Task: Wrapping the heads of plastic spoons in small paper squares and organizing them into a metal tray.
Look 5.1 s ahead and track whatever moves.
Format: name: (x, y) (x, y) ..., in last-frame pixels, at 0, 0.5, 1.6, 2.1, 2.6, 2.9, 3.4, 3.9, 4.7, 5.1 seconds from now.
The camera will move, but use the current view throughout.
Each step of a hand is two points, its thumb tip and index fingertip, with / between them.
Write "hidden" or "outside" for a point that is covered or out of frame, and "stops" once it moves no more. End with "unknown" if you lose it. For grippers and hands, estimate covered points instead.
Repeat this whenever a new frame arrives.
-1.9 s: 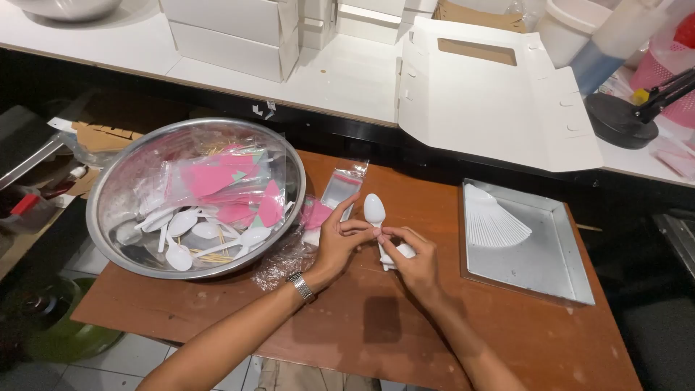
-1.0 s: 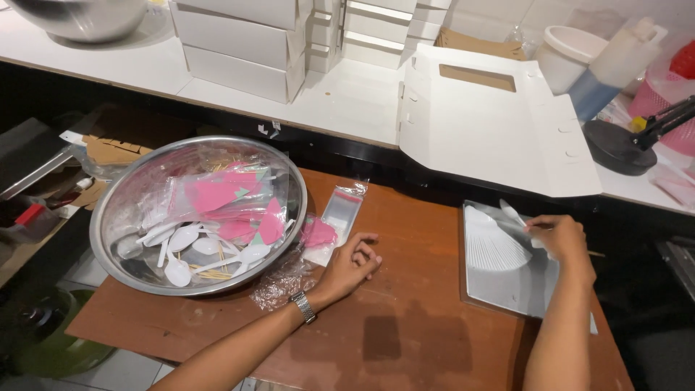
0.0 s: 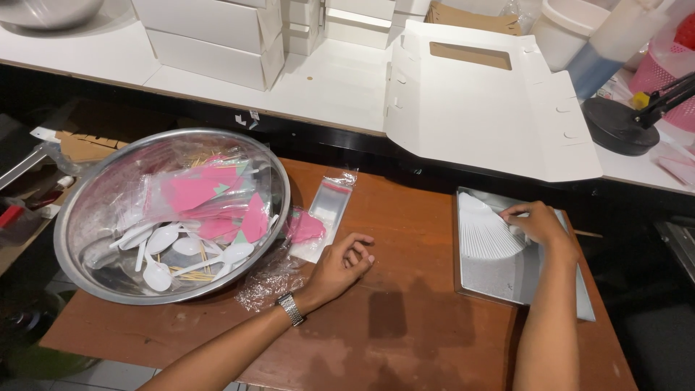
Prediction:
white paper tissue square: (517, 229) (505, 223) (505, 224) (535, 231) hidden hidden hidden hidden hidden hidden
left hand: (373, 258)/(373, 245) (371, 260)/(373, 243) (371, 260)/(372, 245) (372, 258)/(374, 244) (371, 259)/(372, 243) (371, 259)/(372, 243) (371, 260)/(373, 244) (371, 260)/(373, 244) (385, 287)/(381, 283) (398, 268)/(395, 273)
right hand: (509, 219)/(499, 217) (498, 211)/(492, 205) (489, 202)/(489, 207) (508, 197)/(514, 212) (498, 204)/(498, 207) (487, 206)/(491, 211) (485, 202)/(484, 204) (478, 214)/(484, 211) (476, 215)/(485, 212) (472, 215)/(488, 205)

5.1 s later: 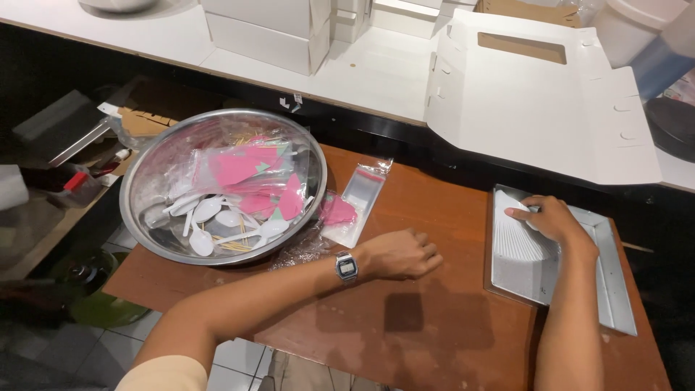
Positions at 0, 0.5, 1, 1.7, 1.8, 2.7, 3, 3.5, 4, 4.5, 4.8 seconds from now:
white paper tissue square: hidden hidden hidden (531, 221) (532, 222) (540, 222) (548, 222) (538, 224) stops
left hand: (425, 256)/(422, 261) (411, 263)/(411, 260) (410, 257)/(403, 258) stops
right hand: (506, 210)/(524, 203) (510, 211)/(520, 200) (510, 204)/(518, 206) (520, 199)/(516, 207) (521, 199)/(516, 207) (534, 203)/(528, 202) (540, 202)/(539, 201) (524, 206)/(525, 209) (521, 204)/(521, 202) stops

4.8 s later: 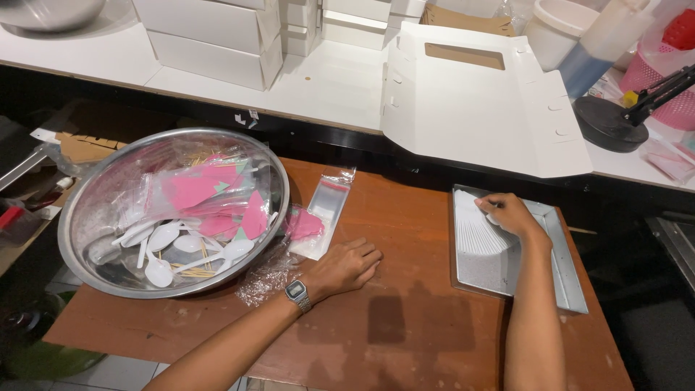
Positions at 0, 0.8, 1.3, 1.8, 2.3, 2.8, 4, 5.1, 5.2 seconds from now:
white paper tissue square: (492, 219) hidden hidden hidden hidden hidden hidden (511, 214) (517, 217)
right hand: (478, 203)/(476, 204) (470, 210)/(476, 205) (465, 209)/(472, 197) (467, 209)/(473, 199) (467, 210)/(472, 199) (467, 210)/(475, 202) (466, 208)/(473, 201) (491, 190)/(499, 197) (498, 188)/(498, 204)

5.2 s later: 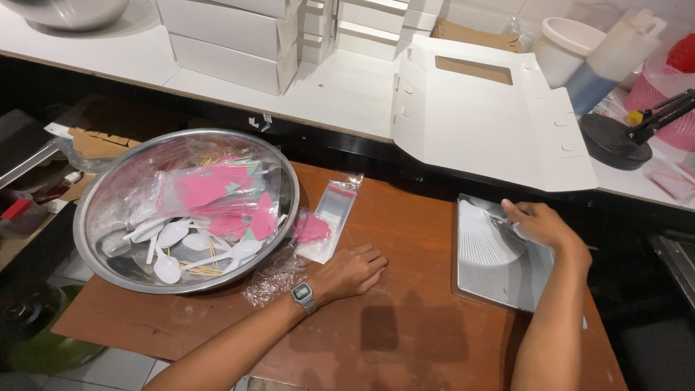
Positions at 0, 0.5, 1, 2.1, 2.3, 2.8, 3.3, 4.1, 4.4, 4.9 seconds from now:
white paper tissue square: (521, 230) (402, 229) (391, 236) (378, 234) (376, 234) (375, 236) (370, 235) (370, 238) (381, 232) (378, 228)
left hand: (380, 271)/(377, 270) (393, 263)/(385, 240) (380, 243)/(380, 234) (367, 231)/(364, 227) (363, 227)/(361, 226) (365, 229)/(363, 227) (363, 228)/(360, 225) (363, 231)/(362, 228) (375, 247)/(377, 217) (260, 226)/(249, 218)
right hand: (504, 200)/(503, 217) (401, 242)/(383, 218) (381, 243)/(371, 228) (386, 229)/(383, 229) (385, 227)/(381, 227) (382, 233)/(381, 231) (367, 228)/(366, 231) (371, 230)/(373, 237) (380, 227)/(378, 229) (385, 223)/(385, 228)

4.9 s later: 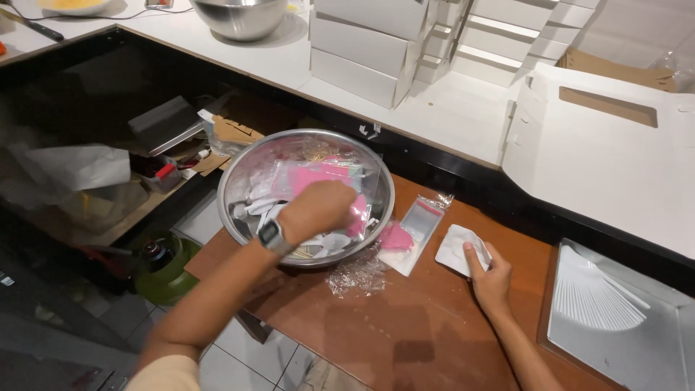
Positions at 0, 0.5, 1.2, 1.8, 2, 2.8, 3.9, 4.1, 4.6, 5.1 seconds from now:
white paper tissue square: (460, 250) (460, 249) (460, 249) (462, 249) (462, 250) (501, 240) (456, 226) (459, 223) (451, 223) (478, 225)
white plastic spoon: hidden hidden hidden (286, 191) (299, 156) (455, 253) (439, 243) (439, 243) (436, 240) (450, 237)
left hand: (352, 221)/(343, 212) (275, 217)/(274, 207) (275, 217)/(270, 212) (288, 197)/(279, 196) (304, 160)/(324, 150) (448, 262)/(445, 252) (441, 250)/(445, 255) (440, 250)/(444, 257) (434, 246)/(438, 250) (442, 245)/(445, 253)
right hand: (469, 246)/(468, 251) (468, 245)/(466, 250) (467, 246)/(465, 250) (468, 244)/(474, 264) (469, 245)/(472, 262) (509, 239)/(505, 244) (450, 255)/(444, 241) (455, 247)/(449, 235) (446, 254)/(439, 240) (484, 240)/(479, 227)

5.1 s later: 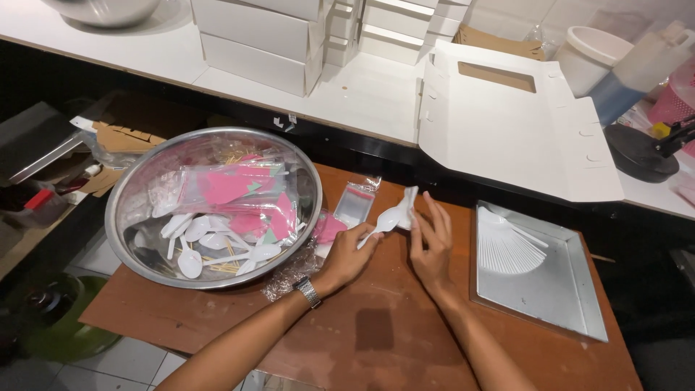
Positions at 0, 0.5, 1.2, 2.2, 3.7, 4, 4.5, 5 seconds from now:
white paper tissue square: (407, 207) (386, 218) (392, 221) (397, 226) (397, 235) (396, 235) (397, 232) (409, 225)
white plastic spoon: (383, 224) (375, 217) (392, 223) (388, 236) (383, 244) (381, 246) (381, 245) (389, 238)
left hand: (377, 233)/(381, 240) (370, 227)/(380, 233) (383, 236)/(391, 242) (385, 244)/(392, 251) (386, 248)/(387, 261) (387, 248)/(386, 264) (386, 247)/(385, 262) (390, 242)/(394, 253)
right hand: (415, 220)/(408, 209) (422, 223)/(401, 214) (416, 224)/(405, 215) (410, 228)/(406, 219) (396, 233)/(398, 224) (394, 233)/(398, 220) (395, 235)/(397, 223) (419, 222)/(413, 223)

